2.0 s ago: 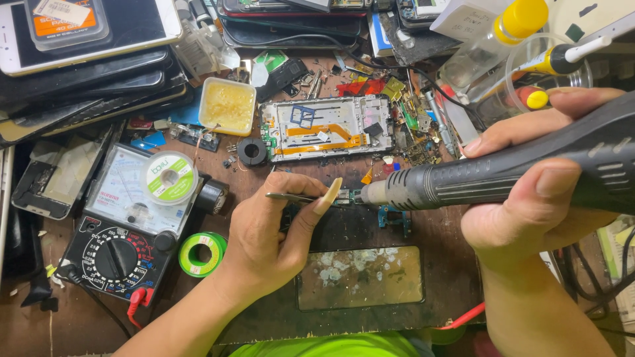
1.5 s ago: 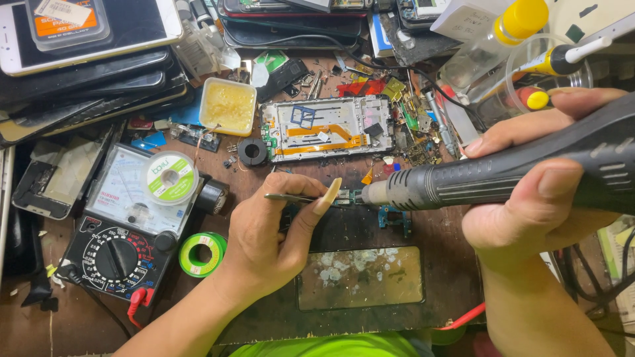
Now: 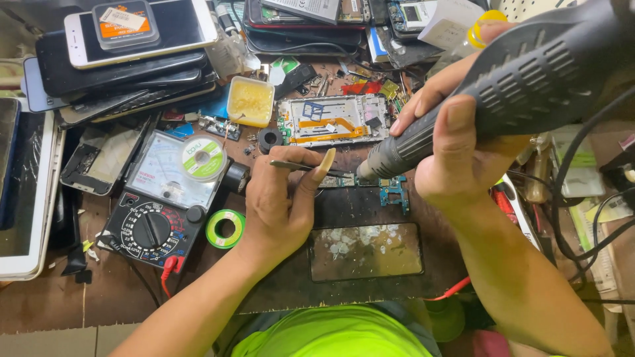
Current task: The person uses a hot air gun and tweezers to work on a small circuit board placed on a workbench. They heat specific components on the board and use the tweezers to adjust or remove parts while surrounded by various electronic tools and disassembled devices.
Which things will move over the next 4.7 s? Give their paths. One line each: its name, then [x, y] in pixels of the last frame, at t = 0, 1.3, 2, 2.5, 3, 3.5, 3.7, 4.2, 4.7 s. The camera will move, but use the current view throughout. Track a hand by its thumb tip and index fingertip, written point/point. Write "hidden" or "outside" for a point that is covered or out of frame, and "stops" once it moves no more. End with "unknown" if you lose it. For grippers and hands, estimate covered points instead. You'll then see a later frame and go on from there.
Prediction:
black hot air gun: [496, 94] [496, 101] [492, 121] [485, 122] [493, 117] [493, 118] [496, 119] [491, 120] [489, 119]
metal tweezers: [305, 169] [305, 171] [311, 174] [314, 174] stops
left hand: [316, 169]/[314, 163] [323, 168]/[311, 163] [327, 173]/[314, 168] [329, 175]/[318, 169] [336, 176]/[321, 172] [337, 174]/[322, 172] [337, 174]/[323, 171] [337, 174]/[322, 172] [331, 173]/[319, 169]
right hand: [451, 102]/[459, 68] [458, 100]/[443, 103] [461, 99]/[456, 86] [452, 106]/[449, 86] [467, 102]/[453, 107] [462, 108]/[445, 111] [467, 107]/[447, 112] [459, 109]/[446, 106] [461, 109]/[435, 124]

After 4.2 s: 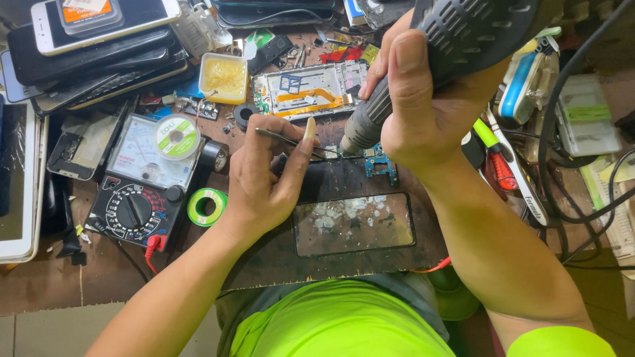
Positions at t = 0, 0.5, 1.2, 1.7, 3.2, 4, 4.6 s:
right hand: [402, 38]/[402, 45] [404, 38]/[395, 68] [409, 35]/[400, 59] [412, 35]/[406, 53] [413, 33]/[406, 54] [416, 32]/[410, 51] [415, 31]/[408, 56]

